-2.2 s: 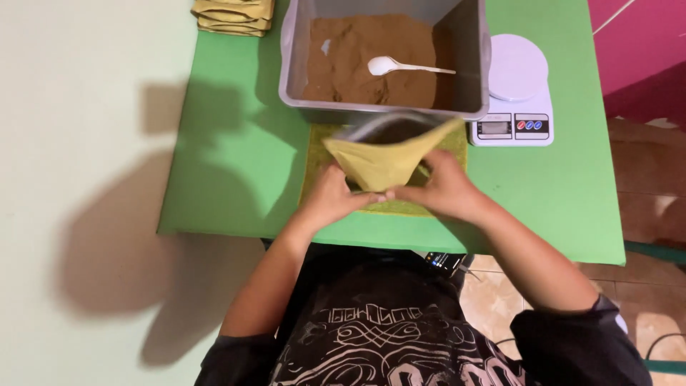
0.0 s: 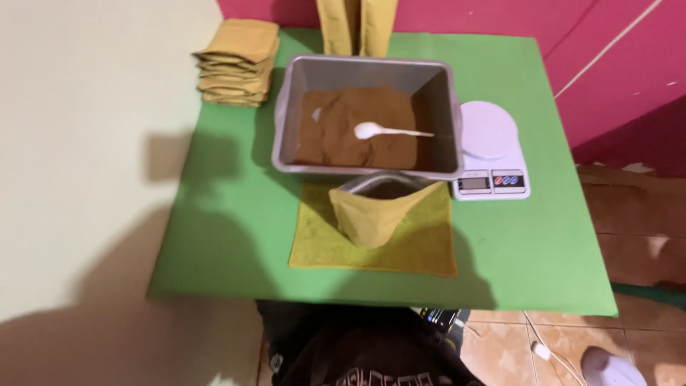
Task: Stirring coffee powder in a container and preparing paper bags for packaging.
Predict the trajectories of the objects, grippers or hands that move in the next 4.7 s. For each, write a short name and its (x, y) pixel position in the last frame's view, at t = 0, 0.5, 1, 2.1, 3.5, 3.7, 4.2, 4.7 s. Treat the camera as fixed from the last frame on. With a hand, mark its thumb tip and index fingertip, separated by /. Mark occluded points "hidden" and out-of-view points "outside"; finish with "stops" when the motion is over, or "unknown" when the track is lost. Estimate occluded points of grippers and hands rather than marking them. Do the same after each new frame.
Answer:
open kraft paper pouch: (377, 209) (377, 209) (377, 209) (379, 176) (395, 177) (411, 147) (399, 177) (395, 222)

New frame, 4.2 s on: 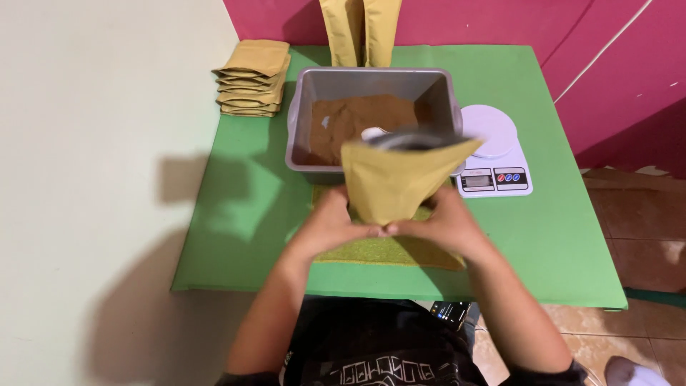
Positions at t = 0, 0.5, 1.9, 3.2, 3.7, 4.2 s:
open kraft paper pouch: (397, 175) (396, 220) (394, 203) (387, 194) (383, 209) (405, 245)
left hand: (390, 236)/(381, 198) (375, 253)/(365, 230) (376, 255)/(361, 229) (383, 243)/(374, 209) (382, 250)/(369, 221) (380, 260)/(378, 217)
right hand: (388, 236)/(391, 197) (384, 256)/(390, 228) (388, 252)/(405, 227) (389, 243)/(393, 205) (388, 253)/(393, 215) (381, 260)/(387, 229)

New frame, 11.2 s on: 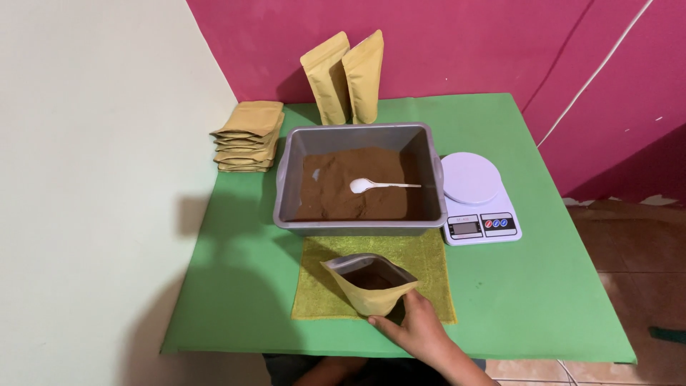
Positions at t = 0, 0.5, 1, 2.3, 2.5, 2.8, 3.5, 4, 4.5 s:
open kraft paper pouch: (371, 284) (373, 285) (373, 282) (373, 270) (380, 259) (367, 267) (386, 318) (361, 261) (361, 261)
right hand: (371, 319)/(389, 283) (371, 320)/(387, 286) (370, 320)/(393, 271) (377, 298)/(386, 267) (380, 296)/(388, 266) (384, 296)/(411, 240) (397, 312)/(394, 301) (410, 294)/(427, 270) (404, 295)/(416, 270)

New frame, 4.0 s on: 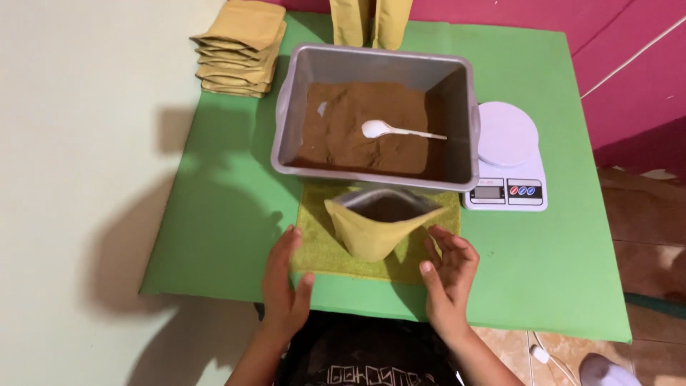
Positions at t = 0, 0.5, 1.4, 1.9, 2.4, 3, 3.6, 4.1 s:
left hand: (307, 274)/(297, 238) (374, 316)/(346, 271) (385, 344)/(386, 279) (257, 122)/(323, 120) (373, 49)/(375, 54) (298, 307)/(258, 261) (385, 343)/(362, 277) (393, 339)/(389, 285)
right hand: (428, 265)/(452, 241) (423, 265)/(440, 240) (418, 265)/(435, 239) (423, 264)/(436, 239) (421, 266)/(429, 242) (415, 267)/(424, 245) stops

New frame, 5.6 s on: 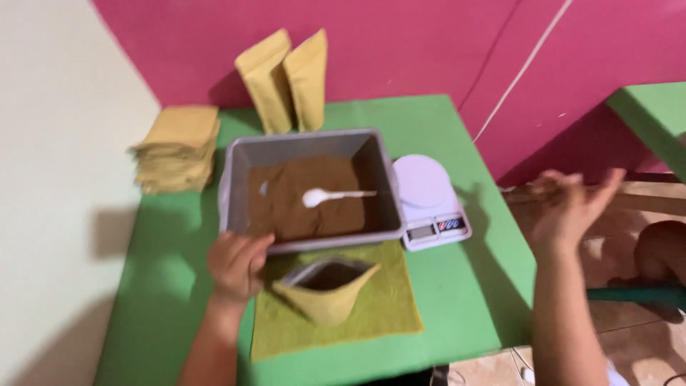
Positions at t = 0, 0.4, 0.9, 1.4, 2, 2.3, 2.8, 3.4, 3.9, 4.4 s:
left hand: (261, 261)/(272, 238) (266, 263)/(276, 238) (279, 248)/(282, 246) (280, 246)/(283, 245) (282, 248)/(284, 248) (282, 245)/(281, 247) (281, 244)/(283, 247) (281, 247)/(266, 269) (281, 249)/(268, 270) (282, 249)/(272, 266)
right hand: (570, 175)/(618, 170) (587, 186)/(641, 202) (521, 184)/(542, 169) (503, 197)/(504, 182) (545, 168)/(541, 191) (530, 164)/(531, 189) (496, 177)/(496, 188) (499, 177)/(505, 185) (498, 183)/(500, 184) (512, 193)/(508, 180)

